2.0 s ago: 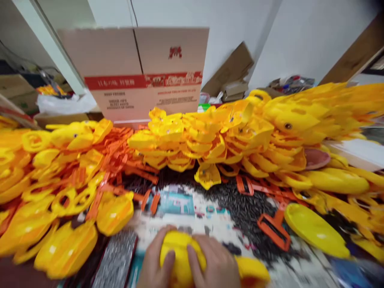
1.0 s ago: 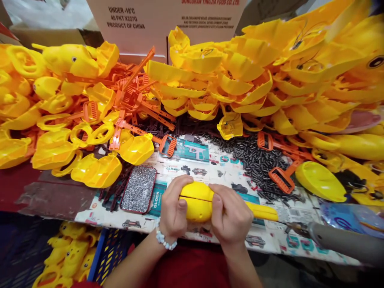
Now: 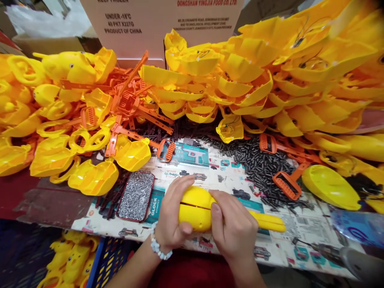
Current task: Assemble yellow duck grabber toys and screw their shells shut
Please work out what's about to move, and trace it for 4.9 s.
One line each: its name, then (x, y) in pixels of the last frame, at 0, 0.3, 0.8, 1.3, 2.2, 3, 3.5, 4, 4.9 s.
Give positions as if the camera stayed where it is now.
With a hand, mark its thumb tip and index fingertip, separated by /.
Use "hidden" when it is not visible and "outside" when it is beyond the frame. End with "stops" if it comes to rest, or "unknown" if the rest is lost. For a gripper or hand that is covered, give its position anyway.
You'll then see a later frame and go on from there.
yellow duck grabber toy: (213, 211) (212, 211) (214, 215) (208, 201) (207, 213) (202, 205) (204, 209) (203, 209) (204, 213)
left hand: (188, 235)/(195, 183) (190, 210)/(193, 184) (194, 193)/(194, 186) (184, 190)/(177, 172) (183, 227)/(182, 187) (186, 203)/(184, 175) (181, 226)/(185, 186) (181, 227)/(184, 190) (181, 237)/(184, 190)
right hand: (216, 203)/(209, 193) (215, 203)/(208, 193) (211, 192)/(203, 195) (217, 187)/(208, 183) (198, 208)/(202, 189) (180, 214)/(188, 184) (189, 222)/(190, 188) (189, 224)/(191, 190) (192, 230)/(190, 198)

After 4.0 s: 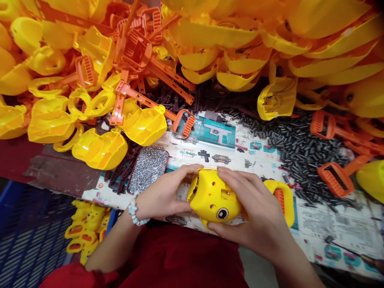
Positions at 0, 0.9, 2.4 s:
yellow duck grabber toy: (231, 198) (231, 202) (239, 208)
left hand: (199, 212)/(206, 173) (198, 222)/(206, 173) (214, 233)/(220, 185)
right hand: (211, 211)/(217, 174) (213, 218)/(215, 183) (242, 195)/(234, 183)

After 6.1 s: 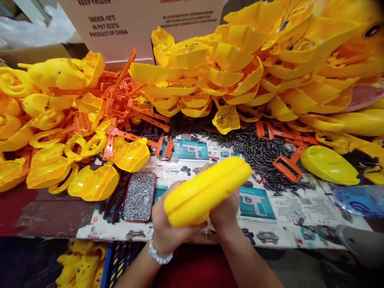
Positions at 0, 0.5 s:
yellow duck grabber toy: (195, 200) (144, 197)

